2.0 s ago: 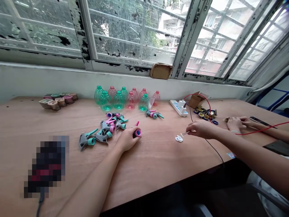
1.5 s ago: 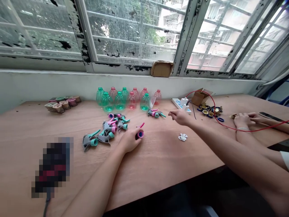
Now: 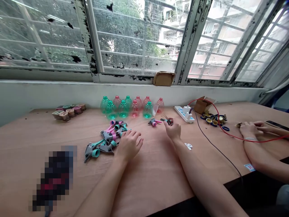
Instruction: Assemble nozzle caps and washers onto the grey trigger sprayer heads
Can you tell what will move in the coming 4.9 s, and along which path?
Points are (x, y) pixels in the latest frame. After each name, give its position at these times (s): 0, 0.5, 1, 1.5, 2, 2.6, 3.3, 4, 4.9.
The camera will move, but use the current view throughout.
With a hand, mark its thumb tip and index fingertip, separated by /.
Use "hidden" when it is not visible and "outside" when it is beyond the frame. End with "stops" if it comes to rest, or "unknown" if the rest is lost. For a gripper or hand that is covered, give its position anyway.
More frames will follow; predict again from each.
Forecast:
grey sprayer head with teal trigger: (169, 121) (146, 139) (145, 141) stops
metal tweezers: (167, 119) (152, 138) (151, 136) (154, 141) (153, 142) (154, 144) (154, 144) (154, 144) (186, 140)
white washer: hidden (147, 140) (146, 143) (146, 143) (146, 144) (148, 144) (146, 143) (147, 143) (186, 145)
left hand: (142, 139)/(141, 137) (147, 146)/(148, 138) (147, 147)/(147, 142) (147, 146)/(148, 145) (145, 146)/(149, 145) (144, 147)/(150, 145) (146, 146)/(149, 145) (149, 146)/(149, 146) (149, 148)/(148, 148)
right hand: (165, 121)/(167, 120) (151, 144)/(146, 136) (151, 137)/(149, 139) (157, 141)/(159, 145) (155, 142)/(159, 145) (156, 143)/(161, 147) (156, 145)/(157, 151) (154, 143)/(154, 149) (186, 141)/(187, 143)

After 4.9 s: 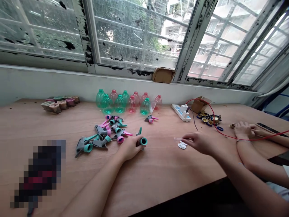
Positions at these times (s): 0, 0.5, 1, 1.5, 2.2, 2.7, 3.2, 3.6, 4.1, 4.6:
grey sprayer head with teal trigger: (141, 140) (142, 141) (109, 126) (115, 131) stops
grey sprayer head with pink trigger: (150, 119) (150, 119) (151, 118) (150, 130) (140, 142) (140, 141) (140, 142) (140, 141) (141, 143) (143, 144)
metal tweezers: (182, 139) (191, 126) (156, 115) (156, 123) (154, 140) (151, 141) (148, 140) (146, 140) (148, 142) (151, 142)
left hand: (143, 146)/(143, 146) (143, 146)/(144, 146) (114, 130)/(117, 126) (139, 139)/(142, 134) (139, 148)/(145, 142) (140, 146)/(144, 141) (140, 147)/(146, 142) (141, 146)/(146, 141) (141, 147)/(148, 143) (143, 148)/(149, 145)
right hand: (181, 139)/(182, 142) (185, 129)/(186, 129) (150, 120)/(152, 120) (149, 132)/(151, 128) (151, 141)/(148, 142) (152, 142)/(151, 143) unknown

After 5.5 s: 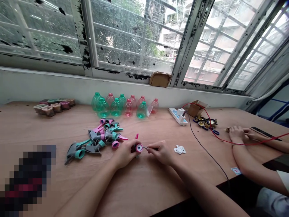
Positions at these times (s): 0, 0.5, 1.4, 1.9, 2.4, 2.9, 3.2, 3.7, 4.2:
grey sprayer head with pink trigger: (137, 146) (138, 149) (138, 148) (138, 149) (106, 124) (103, 133) stops
metal tweezers: (147, 147) (147, 150) (184, 142) (159, 125) (164, 129) stops
white washer: (139, 148) (140, 150) (179, 146) hidden hidden hidden hidden hidden hidden
left hand: (139, 152)/(143, 146) (140, 153)/(143, 149) (139, 153)/(144, 149) (136, 154)/(144, 149) (107, 129)/(111, 123) (136, 155)/(143, 152) (137, 157)/(142, 150) stops
right hand: (148, 149)/(147, 154) (146, 151)/(145, 155) (189, 140)/(190, 144) (160, 128)/(159, 128) (144, 135)/(143, 133) (142, 143)/(140, 138) (144, 143)/(141, 140) stops

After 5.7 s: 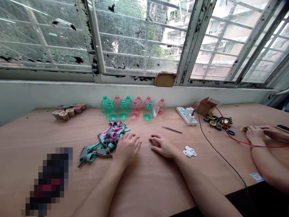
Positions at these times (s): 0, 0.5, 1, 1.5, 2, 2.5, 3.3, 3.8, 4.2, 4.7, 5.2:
grey sprayer head with teal trigger: hidden hidden (121, 131) (142, 136) (145, 145) (145, 146) stops
white washer: hidden hidden hidden (188, 147) (178, 139) (148, 146) (146, 149) (147, 149) (146, 148) hidden hidden
left hand: (140, 143)/(141, 140) (126, 140)/(131, 134) (124, 139)/(131, 133) (140, 144)/(149, 142) (145, 151)/(153, 146) (145, 152)/(152, 145) (145, 153)/(152, 145) (145, 153)/(152, 145) (145, 152)/(150, 144) (146, 151)/(151, 145) (146, 151)/(153, 145)
right hand: (152, 149)/(149, 140) (153, 149)/(150, 142) (172, 135)/(170, 133) (188, 147)/(187, 147) (177, 142)/(176, 141) (148, 147)/(147, 145) (147, 148)/(146, 146) (148, 148)/(149, 147) (148, 148)/(145, 148) stops

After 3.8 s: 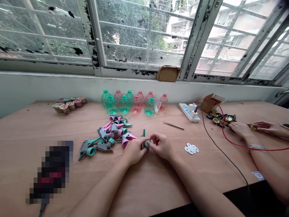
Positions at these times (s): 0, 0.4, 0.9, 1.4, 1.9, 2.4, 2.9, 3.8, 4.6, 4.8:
grey sprayer head with pink trigger: (126, 139) (126, 139) (126, 139) (126, 139) (126, 139) (126, 139) (126, 139) (128, 136) (136, 135) (138, 138)
grey sprayer head with teal trigger: (145, 143) (144, 142) (144, 143) (144, 142) (144, 142) (145, 142) (145, 140) (153, 123) stops
left hand: (146, 148)/(152, 140) (146, 146)/(151, 139) (146, 145)/(152, 140) (146, 146)/(153, 140) (145, 146)/(153, 140) (146, 146)/(153, 138) (143, 146)/(148, 129) (143, 141)/(146, 138) (140, 142)/(146, 139) (139, 143)/(145, 138)
right hand: (148, 143)/(149, 142) (148, 143)/(146, 143) (147, 142)/(146, 143) (148, 142)/(146, 144) (148, 141)/(146, 144) (148, 141)/(147, 145) (147, 146)/(145, 139) (156, 136)/(154, 132) (190, 151)/(188, 148) (187, 146)/(187, 146)

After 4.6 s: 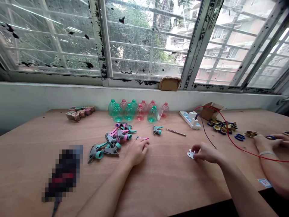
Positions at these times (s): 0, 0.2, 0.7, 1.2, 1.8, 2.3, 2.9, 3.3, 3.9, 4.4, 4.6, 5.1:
grey sprayer head with pink trigger: (141, 140) (143, 143) (145, 142) (145, 142) (145, 143) (145, 144) (145, 145) (145, 145) (145, 145) (146, 145) stops
white washer: (191, 151) (191, 150) (151, 140) (148, 144) (147, 144) (147, 145) (147, 146) hidden hidden hidden hidden hidden
left hand: (145, 147)/(150, 145) (144, 148)/(150, 143) (145, 146)/(150, 137) (147, 148)/(151, 138) (147, 149)/(150, 139) (147, 149)/(152, 143) (148, 150)/(153, 144) (148, 149)/(152, 146) (149, 149)/(153, 147) (149, 149)/(154, 143) stops
right hand: (193, 157)/(191, 155) (190, 153)/(191, 152) (150, 144)/(149, 139) (147, 148)/(146, 142) (149, 147)/(146, 144) (149, 146)/(147, 147) (149, 146)/(146, 147) (148, 145)/(146, 148) (149, 146)/(146, 148) (149, 145)/(146, 146) (149, 145)/(146, 147) (150, 146)/(149, 147)

